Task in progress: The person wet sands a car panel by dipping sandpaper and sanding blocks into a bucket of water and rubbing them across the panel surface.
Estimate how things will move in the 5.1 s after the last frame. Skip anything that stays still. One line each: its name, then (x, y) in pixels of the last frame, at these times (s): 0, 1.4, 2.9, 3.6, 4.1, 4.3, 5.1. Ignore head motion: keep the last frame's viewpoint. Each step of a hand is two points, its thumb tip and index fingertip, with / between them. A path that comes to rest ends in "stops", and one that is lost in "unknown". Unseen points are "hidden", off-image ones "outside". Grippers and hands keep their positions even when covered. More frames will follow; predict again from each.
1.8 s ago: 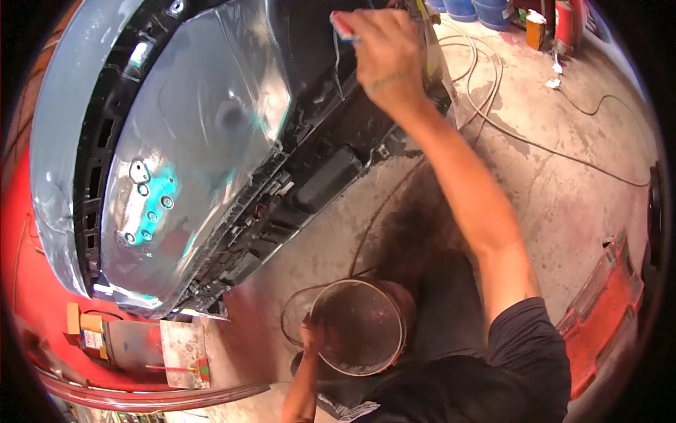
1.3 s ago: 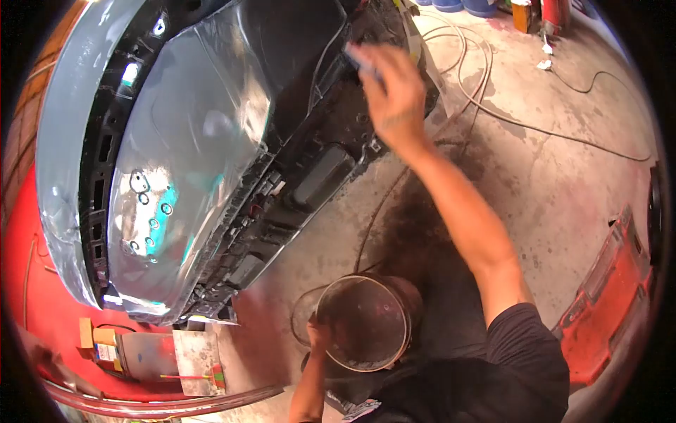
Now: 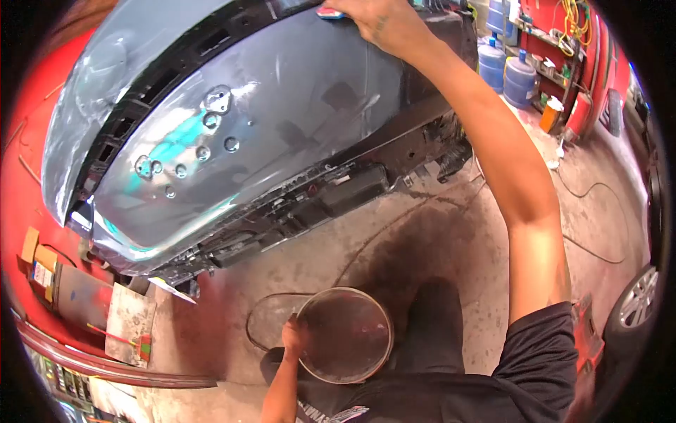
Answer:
blue sanding block: (331, 13) (356, 168) (264, 153) (144, 124) (269, 285) (294, 316) (306, 327)
left hand: (305, 322)/(298, 316) (305, 322)/(299, 316) (302, 320)/(299, 317) (304, 320)/(302, 318) (292, 325)/(283, 318) (290, 330)/(294, 323) (303, 335)/(303, 332)
right hand: (340, 12)/(335, 8) (369, 179)/(366, 166) (278, 158)/(259, 145) (150, 129)/(143, 120) (267, 284)/(263, 273) (295, 317)/(288, 304) (352, 336)/(349, 326)

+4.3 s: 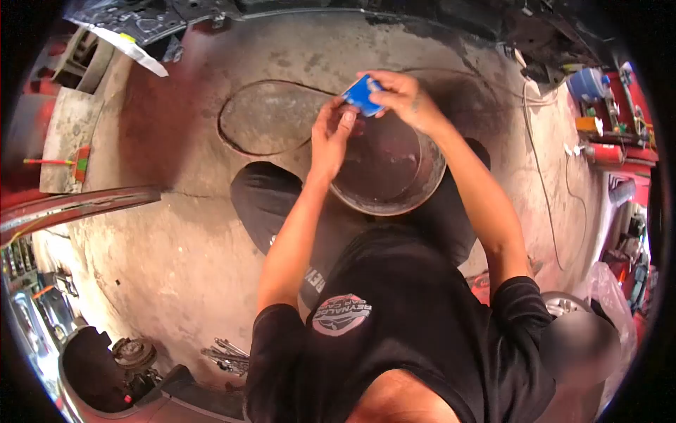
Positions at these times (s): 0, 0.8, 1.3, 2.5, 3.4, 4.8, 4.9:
blue sanding block: (364, 95) (361, 119) (363, 118) (356, 132) hidden hidden hidden
grey sandpaper sheet with yellow backing: hidden hidden hidden (403, 132) (392, 137) (388, 126) (388, 127)
left hand: (352, 112)/(352, 107) (356, 128)/(350, 125) (358, 128)/(351, 122) (352, 134)/(348, 124) (373, 137)/(374, 137) (367, 127)/(372, 124) (377, 129)/(379, 123)
right hand: (371, 96)/(360, 77) (358, 158)/(356, 146) (344, 156)/(342, 148) (417, 129)/(424, 131) (412, 134)/(409, 140) (407, 118)/(413, 115) (405, 121)/(410, 117)

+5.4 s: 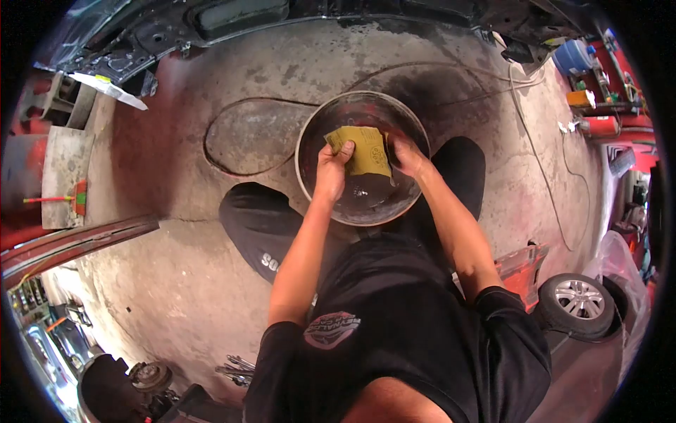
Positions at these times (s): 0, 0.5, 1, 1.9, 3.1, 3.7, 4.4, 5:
blue sanding block: hidden (397, 115) (356, 135) (358, 132) hidden hidden hidden outside
grey sandpaper sheet with yellow backing: (360, 150) (356, 139) (350, 146) (354, 137) (360, 148) (359, 156) (367, 159) outside
left hand: (349, 141)/(355, 136) (340, 139)/(342, 132) (341, 139)/(345, 128) (347, 152)/(356, 133) (362, 146)/(339, 125) (354, 145)/(332, 124) (313, 136)/(299, 118) (309, 135)/(302, 130)
right hand: (381, 135)/(366, 130) (402, 111)/(394, 102) (362, 132)/(358, 117) (362, 142)/(362, 125) (367, 147)/(364, 146) (370, 143)/(366, 131) (375, 167)/(373, 157) outside

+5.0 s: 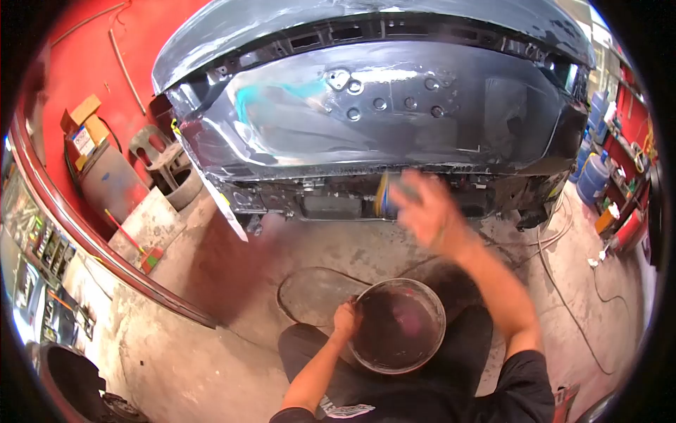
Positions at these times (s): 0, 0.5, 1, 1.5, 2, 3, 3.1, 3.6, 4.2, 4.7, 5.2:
grey sandpaper sheet with yellow backing: (393, 196) (365, 62) (351, 62) (315, 72) (309, 88) (285, 73) (267, 79) (294, 122) (278, 148) (252, 143) (264, 147)
right hand: (406, 218)/(395, 196) (386, 77)/(365, 60) (371, 74)/(349, 57) (331, 79)/(310, 68) (319, 87)/(303, 80) (304, 82)/(288, 72) (284, 86)/(272, 79) (320, 134)/(283, 125) (295, 153)/(272, 149) (275, 142)/(240, 149) (287, 148)/(257, 152)

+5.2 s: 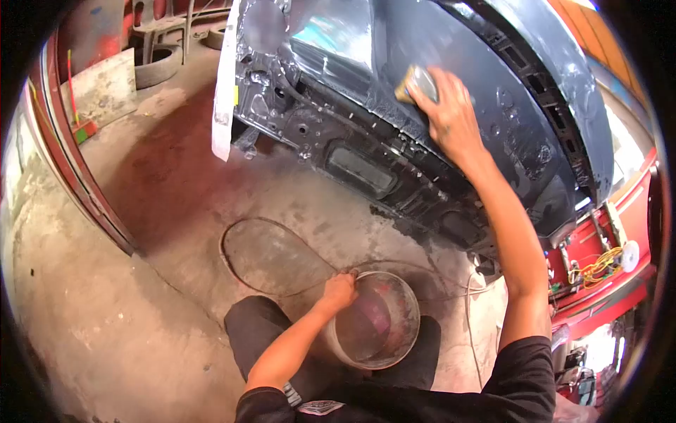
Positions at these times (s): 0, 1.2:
grey sandpaper sheet with yellow backing: (416, 86) (329, 43)
right hand: (434, 106)/(410, 84) (364, 61)/(325, 43)

